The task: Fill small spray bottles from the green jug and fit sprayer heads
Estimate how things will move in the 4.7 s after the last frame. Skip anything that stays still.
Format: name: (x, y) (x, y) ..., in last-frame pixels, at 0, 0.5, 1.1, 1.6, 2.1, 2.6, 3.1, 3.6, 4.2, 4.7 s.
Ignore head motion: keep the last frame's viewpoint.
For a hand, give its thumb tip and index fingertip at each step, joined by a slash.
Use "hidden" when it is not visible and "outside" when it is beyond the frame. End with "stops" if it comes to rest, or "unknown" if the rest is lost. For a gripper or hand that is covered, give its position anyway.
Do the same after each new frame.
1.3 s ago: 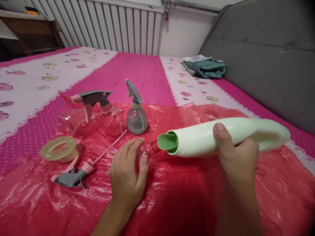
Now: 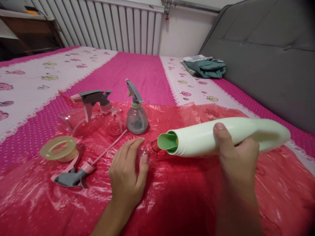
right hand: (215, 123)/(219, 130) (215, 123)/(219, 131) (215, 123)/(218, 130) (215, 123)/(219, 130) (215, 123)/(219, 129) (216, 124)/(218, 130) (216, 124)/(219, 130) (216, 124)/(217, 127) (215, 125)/(216, 122) (215, 127)/(220, 121)

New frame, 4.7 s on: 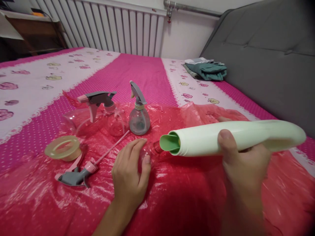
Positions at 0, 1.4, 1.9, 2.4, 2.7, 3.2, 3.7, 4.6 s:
pale green detergent jug: (235, 137) (244, 137) (245, 137) (246, 137) stops
right hand: (217, 129)/(222, 123) (222, 131)/(235, 117) (222, 132)/(237, 116) (221, 132)/(236, 117) (223, 132)/(238, 117) (221, 132)/(239, 115) stops

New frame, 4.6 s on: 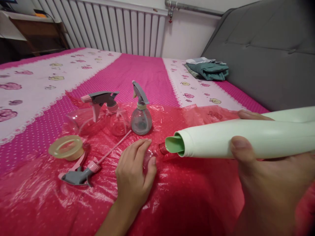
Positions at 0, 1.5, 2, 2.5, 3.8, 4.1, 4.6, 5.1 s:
pale green detergent jug: (254, 136) (238, 142) hidden hidden (236, 143) (236, 143) (235, 143) hidden
small clear pink bottle without sprayer: (151, 157) (151, 157) (150, 156) (151, 155) (154, 153) (155, 151) (157, 150) (161, 150)
left hand: (150, 155)/(150, 143) (151, 154)/(150, 142) (151, 153)/(151, 141) (152, 151)/(152, 140) (154, 147)/(159, 148) (155, 145)/(159, 146) (154, 142)/(158, 149) (156, 141)/(159, 147)
right hand: (225, 134)/(246, 116) (223, 128)/(226, 135) unknown

